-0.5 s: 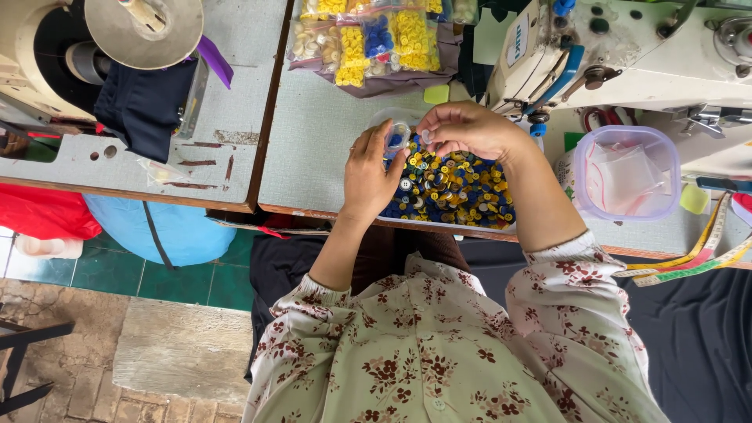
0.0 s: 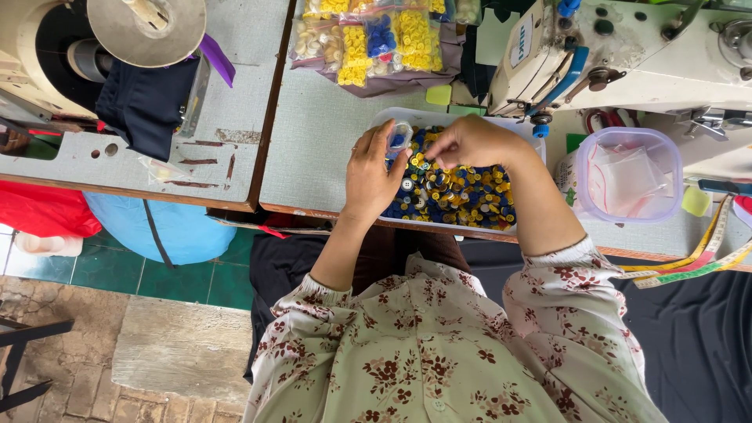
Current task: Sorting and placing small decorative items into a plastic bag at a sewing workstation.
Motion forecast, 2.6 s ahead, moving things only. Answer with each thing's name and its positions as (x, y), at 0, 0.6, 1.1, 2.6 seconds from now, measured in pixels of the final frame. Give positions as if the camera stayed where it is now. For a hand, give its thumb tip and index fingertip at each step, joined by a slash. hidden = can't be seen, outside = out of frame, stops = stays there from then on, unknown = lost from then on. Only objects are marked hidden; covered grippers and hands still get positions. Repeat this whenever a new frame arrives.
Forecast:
right hand: (438, 161)/(427, 158) (424, 142)/(417, 134) (417, 124)/(408, 126) (427, 145)/(418, 145)

